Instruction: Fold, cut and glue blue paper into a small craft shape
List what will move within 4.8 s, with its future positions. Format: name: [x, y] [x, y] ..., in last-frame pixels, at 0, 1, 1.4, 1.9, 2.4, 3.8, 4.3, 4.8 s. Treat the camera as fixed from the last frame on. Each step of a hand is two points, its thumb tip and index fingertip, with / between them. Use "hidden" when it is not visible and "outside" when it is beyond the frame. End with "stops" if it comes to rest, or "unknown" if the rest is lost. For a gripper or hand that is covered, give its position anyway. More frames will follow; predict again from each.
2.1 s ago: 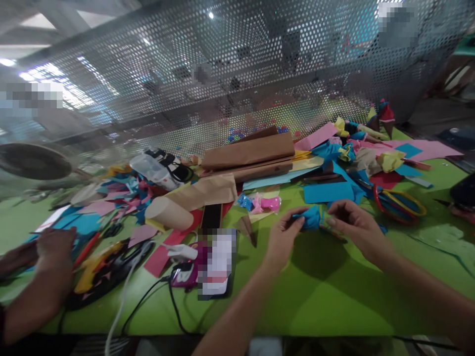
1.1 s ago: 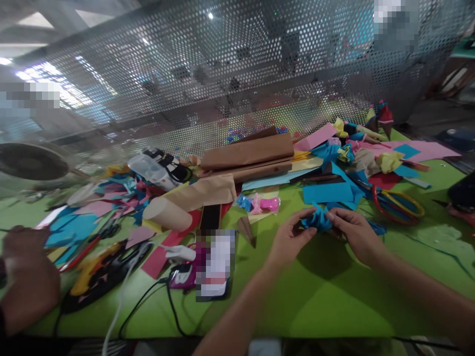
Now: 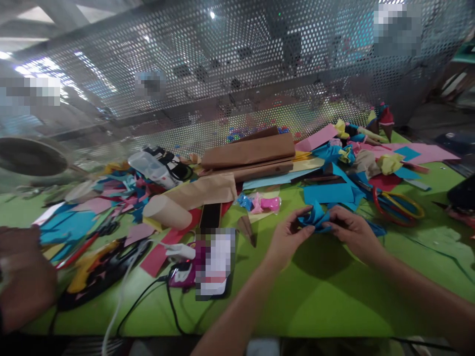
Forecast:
left hand: [316, 228]/[312, 208] [316, 228]/[312, 209] [310, 223]/[305, 215] [316, 228]/[312, 217] [312, 225]/[307, 217] [308, 219]/[305, 215] [314, 229]/[316, 220] [323, 233]/[317, 215]
right hand: [323, 223]/[328, 229] [323, 224]/[335, 230] [326, 219]/[327, 216] [322, 224]/[334, 229] [328, 217]/[327, 212] [323, 223]/[326, 221] [319, 230]/[313, 202] [320, 229]/[313, 202]

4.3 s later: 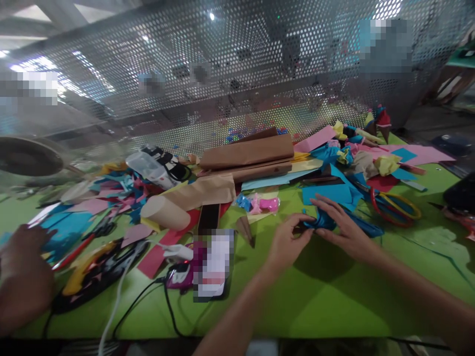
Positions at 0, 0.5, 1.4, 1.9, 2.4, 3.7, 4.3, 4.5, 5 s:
crumpled blue paper piece: [319, 221] [322, 221] [320, 224] [318, 231] [317, 232] [324, 236] [314, 226] [317, 228] [318, 231]
left hand: [312, 230]/[315, 221] [322, 233]/[316, 216] [319, 231]/[320, 209] [335, 243]/[326, 211] [327, 235]/[328, 228] [324, 252]/[330, 224] [317, 236]/[310, 202] [318, 237]/[310, 202] unknown
right hand: [318, 230]/[311, 203] [319, 230]/[312, 203] [314, 237]/[308, 222] [316, 241]/[305, 222] [315, 253]/[302, 229] [325, 223]/[318, 223] [318, 232]/[313, 218] [316, 235]/[311, 220] [315, 240]/[312, 227]

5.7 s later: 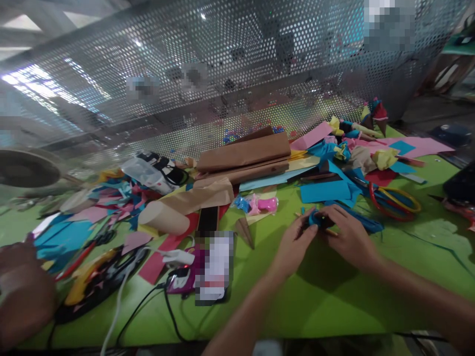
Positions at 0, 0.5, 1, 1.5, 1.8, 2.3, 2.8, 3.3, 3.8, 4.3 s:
crumpled blue paper piece: [315, 220] [313, 220] [324, 230] [323, 226] [318, 231] [318, 229] [311, 221] [307, 221] stops
left hand: [317, 226]/[317, 210] [316, 225]/[318, 215] [328, 235]/[328, 217] [323, 231]/[324, 222] [325, 231]/[326, 224] [323, 233]/[324, 235] [316, 222]/[315, 226] [305, 216]/[311, 217] [301, 214]/[307, 213] [302, 214]/[304, 213]
right hand: [320, 228]/[314, 220] [320, 222]/[314, 212] [321, 219]/[321, 219] [323, 215]/[324, 217] [321, 221]/[320, 223] [321, 220]/[323, 224] [320, 220]/[319, 214] [314, 228]/[313, 229] [314, 223]/[316, 224] [315, 222]/[317, 209]

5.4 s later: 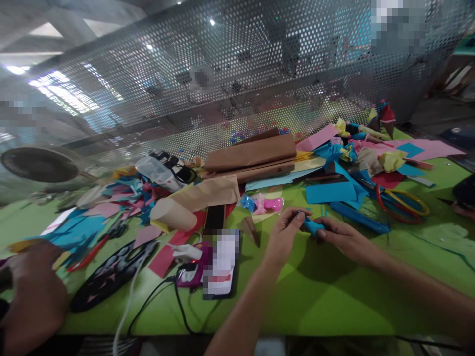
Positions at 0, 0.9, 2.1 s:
crumpled blue paper piece: [311, 225] [321, 222] [318, 225]
small brown paper cone: [250, 229] hidden [282, 215]
left hand: [304, 214]/[308, 216] [267, 204]/[264, 196] [288, 225]/[286, 205]
right hand: [318, 231]/[311, 232] [319, 233]/[314, 224] [333, 227]/[326, 213]

